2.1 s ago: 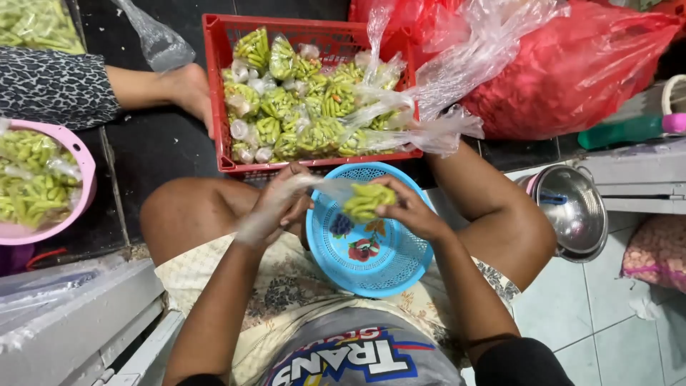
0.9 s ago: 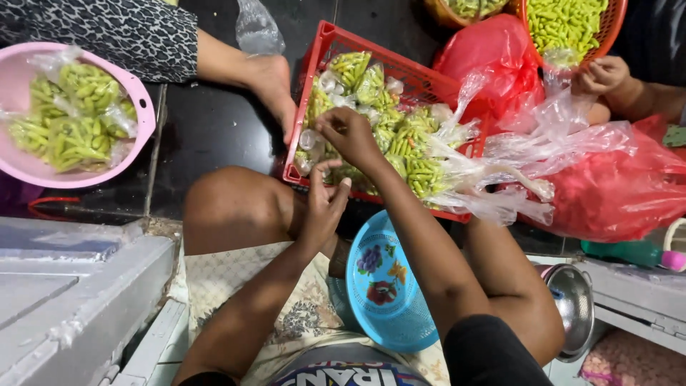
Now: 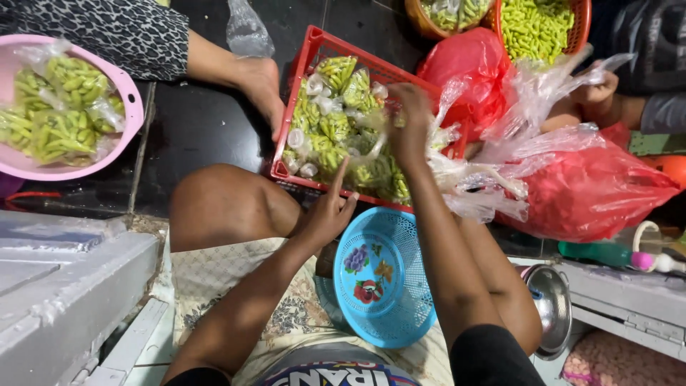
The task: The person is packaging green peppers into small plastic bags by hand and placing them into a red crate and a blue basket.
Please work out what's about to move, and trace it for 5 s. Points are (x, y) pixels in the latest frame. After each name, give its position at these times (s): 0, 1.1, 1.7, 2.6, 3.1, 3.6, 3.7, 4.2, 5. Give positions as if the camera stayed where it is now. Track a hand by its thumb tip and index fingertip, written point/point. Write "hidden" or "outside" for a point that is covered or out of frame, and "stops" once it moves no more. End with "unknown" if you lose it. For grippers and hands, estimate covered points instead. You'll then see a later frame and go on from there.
small clear bag of green peppers: (370, 161) (338, 159) (325, 162) stops
small clear bag of green peppers: hidden hidden (319, 113) (358, 177) (366, 174) (343, 109) stops
left hand: (352, 198)/(345, 159) (348, 194)/(360, 175) (351, 194)/(361, 166) (362, 201)/(375, 189) (365, 201)/(356, 161) (354, 202)/(343, 161) (352, 201)/(342, 160) (351, 204)/(341, 162) (353, 202)/(353, 163)
right hand: (391, 110)/(386, 89) (415, 132)/(412, 116) (321, 108)/(320, 106) (396, 195)/(393, 191) (501, 157)/(505, 161) (310, 145)/(301, 128) (307, 149)/(301, 136) (361, 114)/(356, 106) (324, 99)/(322, 107)

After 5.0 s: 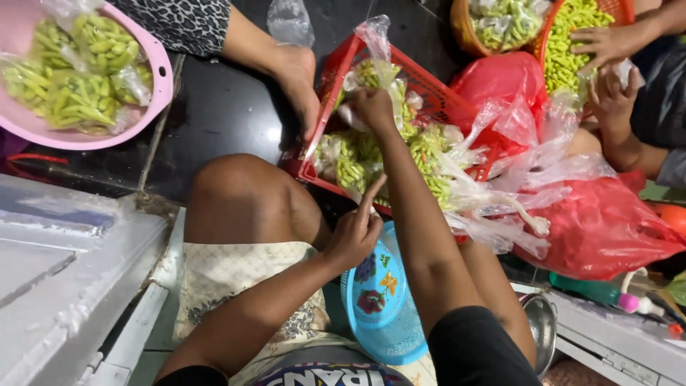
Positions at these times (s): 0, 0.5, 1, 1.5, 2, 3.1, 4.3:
small clear bag of green peppers: (354, 113) (352, 115) (357, 133) (352, 182) (352, 184) (350, 186) (398, 275)
left hand: (375, 215)/(384, 176) (373, 212)/(391, 197) (364, 204)/(374, 181) (364, 215)/(373, 202) (366, 219)/(376, 209) (370, 227)/(371, 226) (397, 310)/(416, 319)
right hand: (355, 94)/(350, 102) (363, 89)/(369, 85) (387, 156)/(390, 151) (382, 221)/(388, 210) (374, 234)/(376, 215) (377, 248)/(393, 250) (446, 274)/(400, 251)

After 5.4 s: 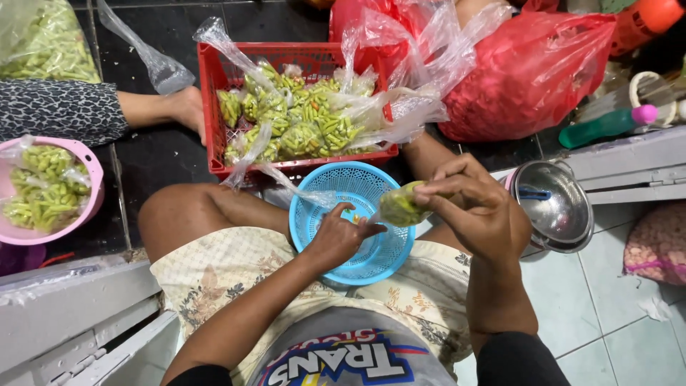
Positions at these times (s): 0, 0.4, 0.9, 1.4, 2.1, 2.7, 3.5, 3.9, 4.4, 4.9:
small clear bag of green peppers: (403, 205) (403, 222) (423, 178) (243, 83) (174, 131) stops
small clear bag of green peppers: (253, 145) (253, 145) (253, 145) (265, 129) (275, 117) (382, 179) (384, 229) (406, 213) (386, 255) (391, 194)
left hand: (366, 222)/(376, 226) (351, 239)/(368, 237) (347, 244)/(354, 249) (333, 236)/(340, 232) (332, 233)/(338, 228) (326, 229)/(333, 229) (322, 225)/(330, 230) stops
right hand: (417, 199)/(422, 191) (455, 208)/(466, 196) (461, 164)/(463, 143) (222, 33)/(209, 19) (273, 100)/(250, 99) (380, 163)/(371, 159) (385, 230)/(385, 225) (420, 203)/(413, 198) (417, 228)/(405, 237) (442, 179)/(424, 162)

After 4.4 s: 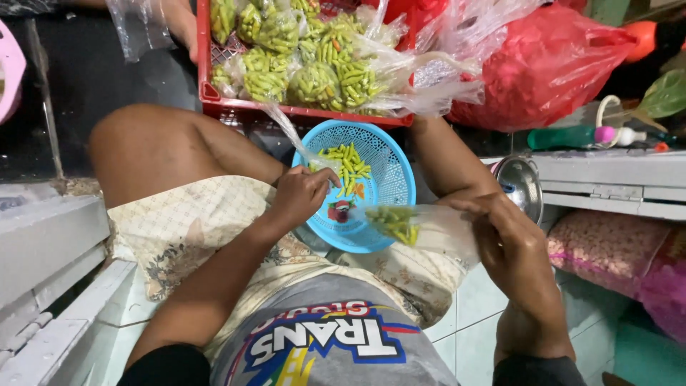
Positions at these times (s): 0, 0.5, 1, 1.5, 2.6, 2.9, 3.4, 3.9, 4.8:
small clear bag of green peppers: (279, 30) (279, 30) (278, 23) (278, 18) (374, 183) (411, 184) (439, 188) outside outside
small clear bag of green peppers: (413, 227) (442, 166) outside outside hidden hidden hidden hidden hidden
right hand: (473, 210)/(460, 218) (525, 166)/(517, 144) outside (267, 38)/(292, 19) (391, 185)/(390, 181) (445, 187)/(446, 181) (515, 193)/(510, 175) outside (265, 87)/(271, 70)

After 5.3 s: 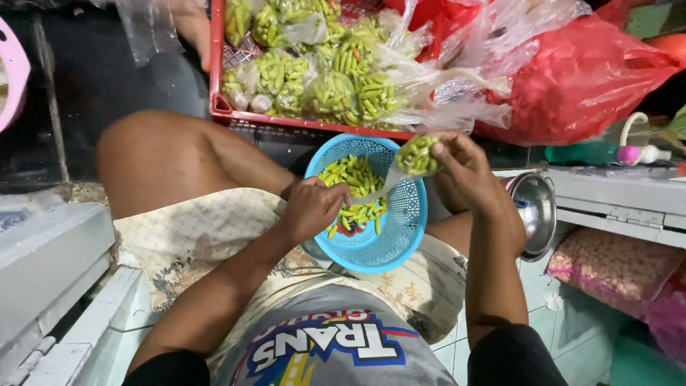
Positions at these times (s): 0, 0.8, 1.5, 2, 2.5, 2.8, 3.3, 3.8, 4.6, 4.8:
small clear bag of green peppers: (416, 158) (442, 202) (446, 201) (473, 131) hidden hidden hidden hidden hidden hidden
small clear bag of green peppers: (330, 96) (330, 96) (330, 96) (330, 96) (330, 96) (330, 96) (325, 56) (443, 184) (410, 203) (410, 199)
left hand: (342, 195)/(342, 202) (340, 191)/(340, 203) (335, 195)/(341, 203) (336, 197)/(341, 202) (339, 188)/(339, 198) (339, 181)/(340, 192) (334, 184)/(335, 195) (337, 190)/(340, 197) stops
right hand: (433, 147)/(429, 137) (472, 216)/(483, 211) (529, 215)/(548, 210) (586, 115)/(609, 92) unknown

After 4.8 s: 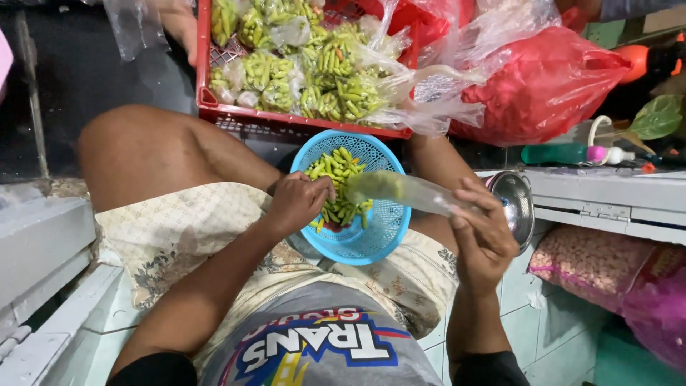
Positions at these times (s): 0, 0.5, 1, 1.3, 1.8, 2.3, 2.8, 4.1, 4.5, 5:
small clear bag of green peppers: (358, 99) (358, 99) (358, 99) (358, 99) (363, 97) (428, 170) (414, 203) hidden hidden outside
small clear bag of green peppers: (397, 190) (451, 158) hidden hidden hidden hidden hidden hidden hidden hidden
right hand: (449, 211)/(449, 205) (529, 132)/(545, 113) unknown

